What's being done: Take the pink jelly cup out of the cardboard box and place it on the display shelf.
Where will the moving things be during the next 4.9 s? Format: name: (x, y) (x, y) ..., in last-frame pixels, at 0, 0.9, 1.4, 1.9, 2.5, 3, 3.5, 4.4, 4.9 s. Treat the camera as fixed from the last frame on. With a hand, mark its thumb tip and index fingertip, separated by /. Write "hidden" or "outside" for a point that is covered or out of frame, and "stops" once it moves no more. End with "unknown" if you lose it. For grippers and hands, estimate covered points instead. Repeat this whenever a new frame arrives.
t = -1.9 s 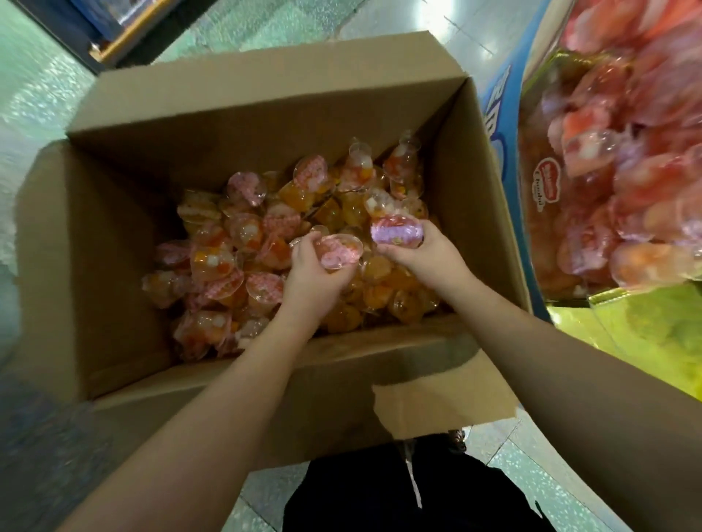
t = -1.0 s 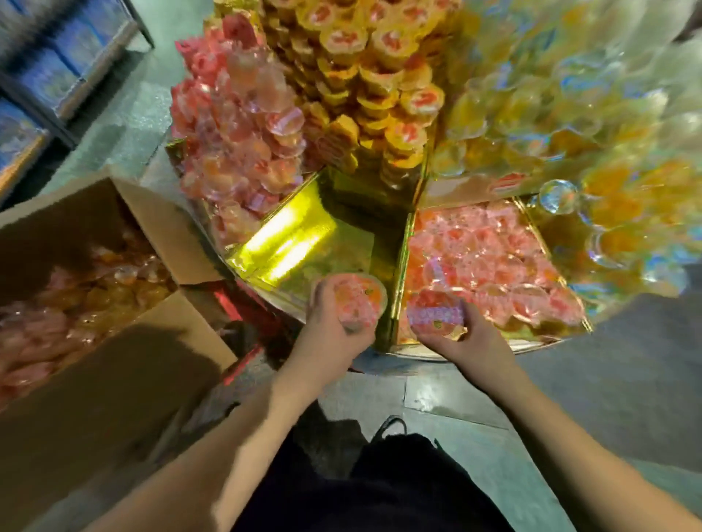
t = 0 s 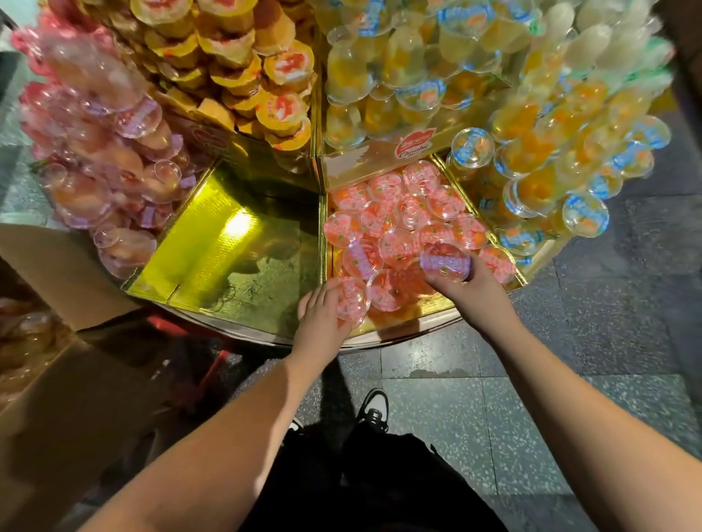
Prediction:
pink jelly cup with purple label: (445, 263) (432, 161) (437, 159) (440, 165) (434, 161) (427, 160) (433, 162) stops
left hand: (353, 317)/(343, 289) (359, 312)/(346, 286) (352, 309)/(346, 293) (352, 309)/(345, 294) (350, 306)/(344, 290) (351, 306)/(345, 292) (352, 306)/(345, 292) (169, 300)/(161, 288) outside
right hand: (426, 274)/(447, 252) (411, 166)/(432, 168) (421, 165)/(447, 164) (425, 171)/(452, 176) (423, 173)/(441, 173) (417, 173)/(437, 177) (423, 176)/(453, 172) (261, 176)/(272, 181) outside/(8, 352)

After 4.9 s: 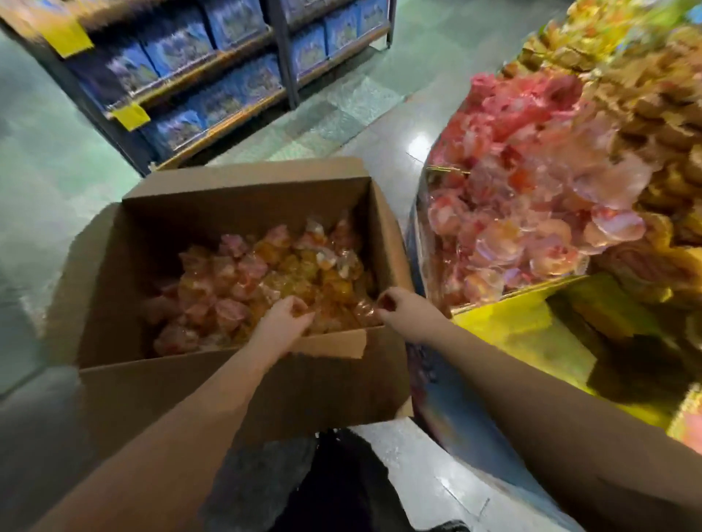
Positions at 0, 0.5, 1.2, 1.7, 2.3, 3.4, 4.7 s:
pink jelly cup: (325, 259) (325, 259) (322, 254) (294, 244) (597, 370) outside outside
pink jelly cup: (344, 235) (344, 235) (346, 227) (355, 244) (659, 410) outside outside
left hand: (316, 311)/(310, 308) (317, 259)/(318, 246) (318, 261)/(330, 242) (307, 264)/(294, 241) (589, 406)/(580, 352) outside outside
right hand: (374, 310)/(377, 306) (344, 266)/(357, 262) (336, 228)/(352, 225) (346, 235)/(365, 237) outside/(649, 388) outside outside

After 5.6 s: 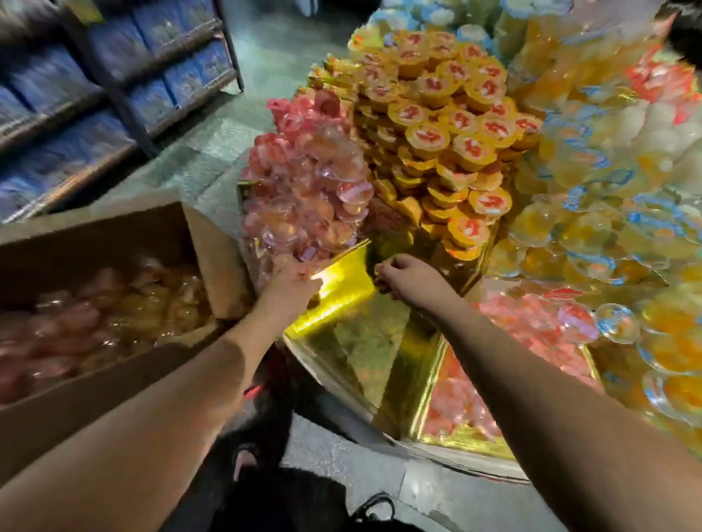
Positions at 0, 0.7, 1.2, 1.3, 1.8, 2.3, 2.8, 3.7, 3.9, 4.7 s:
pink jelly cup: (95, 281) (95, 281) (100, 276) (103, 277) (70, 291) (160, 293) (435, 334) (559, 352) stops
pink jelly cup: (143, 271) (143, 271) (142, 264) (147, 265) (133, 277) (212, 295) (490, 370) (615, 358) stops
left hand: (319, 280)/(318, 271) (52, 307)/(55, 303) (110, 280)/(83, 276) (113, 276)/(92, 276) (83, 293)/(62, 283) (170, 303)/(154, 271) (453, 354)/(435, 307) (570, 377)/(555, 335) (571, 376)/(555, 337) (566, 370)/(551, 350)
right hand: (376, 266)/(378, 280) (125, 276)/(139, 279) (132, 276)/(162, 267) (134, 278)/(162, 271) (121, 283)/(154, 276) (210, 293)/(221, 303) (486, 378)/(482, 361) (590, 377)/(601, 319) (587, 371)/(594, 314) (581, 368)/(602, 328)

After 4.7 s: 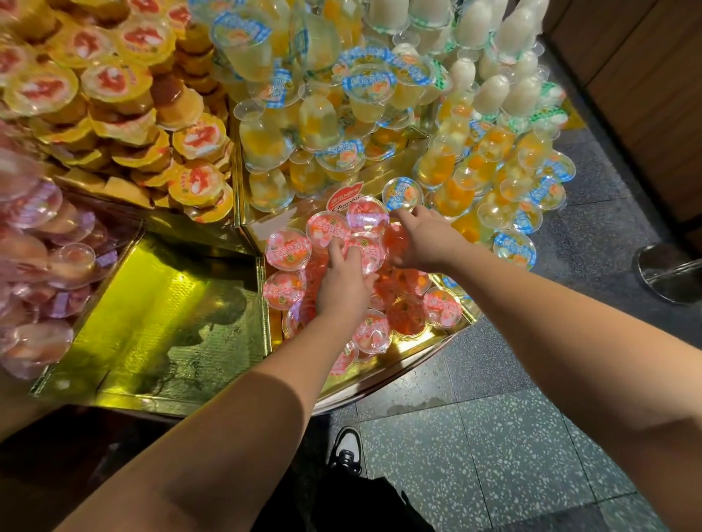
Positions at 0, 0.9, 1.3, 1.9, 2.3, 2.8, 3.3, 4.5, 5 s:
pink jelly cup: hidden hidden hidden hidden hidden hidden outside (97, 444) (274, 306)
pink jelly cup: outside outside outside outside outside outside outside (245, 383) (335, 294)
left hand: (374, 272)/(357, 260) (355, 290)/(352, 263) (41, 373)/(39, 359) outside outside outside outside (128, 389)/(184, 406) (270, 281)/(298, 307)
right hand: (388, 261)/(392, 210) (400, 258)/(407, 231) (135, 308)/(146, 285) outside outside outside outside (221, 424)/(251, 339) (317, 313)/(335, 262)

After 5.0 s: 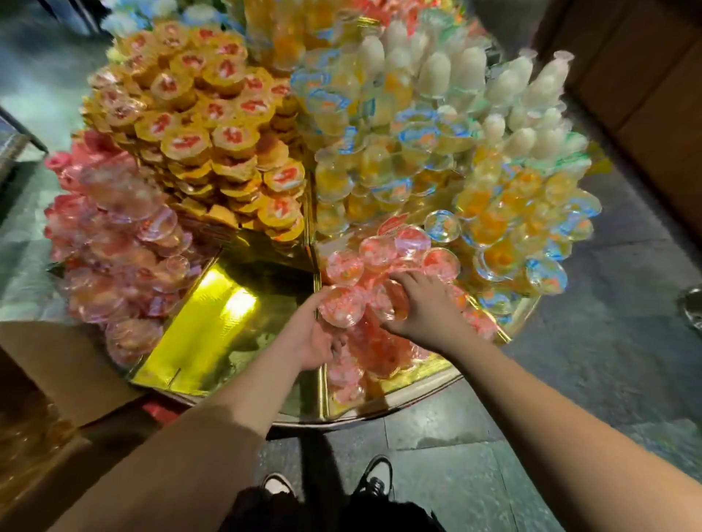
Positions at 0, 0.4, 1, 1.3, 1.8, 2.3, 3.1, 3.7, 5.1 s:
pink jelly cup: (388, 301) (373, 284) (375, 286) (375, 287) hidden hidden hidden hidden hidden
pink jelly cup: hidden hidden hidden hidden hidden hidden outside outside (135, 372)
pink jelly cup: hidden hidden hidden hidden hidden hidden outside outside (259, 350)
left hand: (335, 289)/(352, 314) (334, 286)/(349, 309) (325, 281)/(351, 311) (325, 277)/(349, 313) (242, 315)/(252, 335) outside outside outside (165, 389)/(140, 341)
right hand: (374, 315)/(387, 276) (363, 300)/(368, 261) (367, 304)/(373, 267) (368, 311)/(372, 267) (338, 269)/(343, 249) (6, 414)/(17, 404) outside outside (232, 385)/(259, 340)

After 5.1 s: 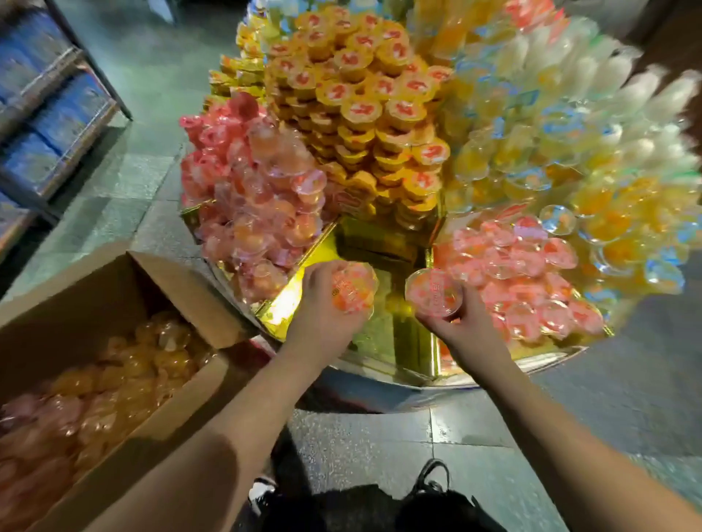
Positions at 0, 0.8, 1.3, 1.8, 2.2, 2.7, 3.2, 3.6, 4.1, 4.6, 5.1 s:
pink jelly cup: (353, 287) (583, 292) (571, 289) (564, 287) (570, 285) (585, 284) hidden hidden hidden hidden hidden
pink jelly cup: (433, 293) (611, 291) (594, 283) (587, 278) (581, 281) (597, 280) (597, 280) hidden hidden hidden hidden
pink jelly cup: (11, 492) (11, 492) (11, 492) (11, 492) (11, 492) (11, 492) (11, 492) (11, 492) (4, 493) (29, 490) (6, 490)
left hand: (367, 309)/(349, 265) (578, 308)/(560, 278) (561, 305)/(549, 281) (554, 303)/(543, 274) (558, 306)/(547, 277) (550, 283)/(541, 264) (275, 315)/(273, 307) (27, 447)/(34, 442) outside (30, 482)/outside (10, 484)/outside
right hand: (416, 317)/(438, 283) (597, 298)/(613, 286) (582, 294)/(599, 279) (577, 289)/(593, 272) (571, 298)/(588, 284) (617, 295)/(625, 291) (359, 290)/(358, 295) (126, 387)/(138, 384) (70, 415)/(72, 394) (71, 403)/(48, 401) (76, 414)/(58, 400)

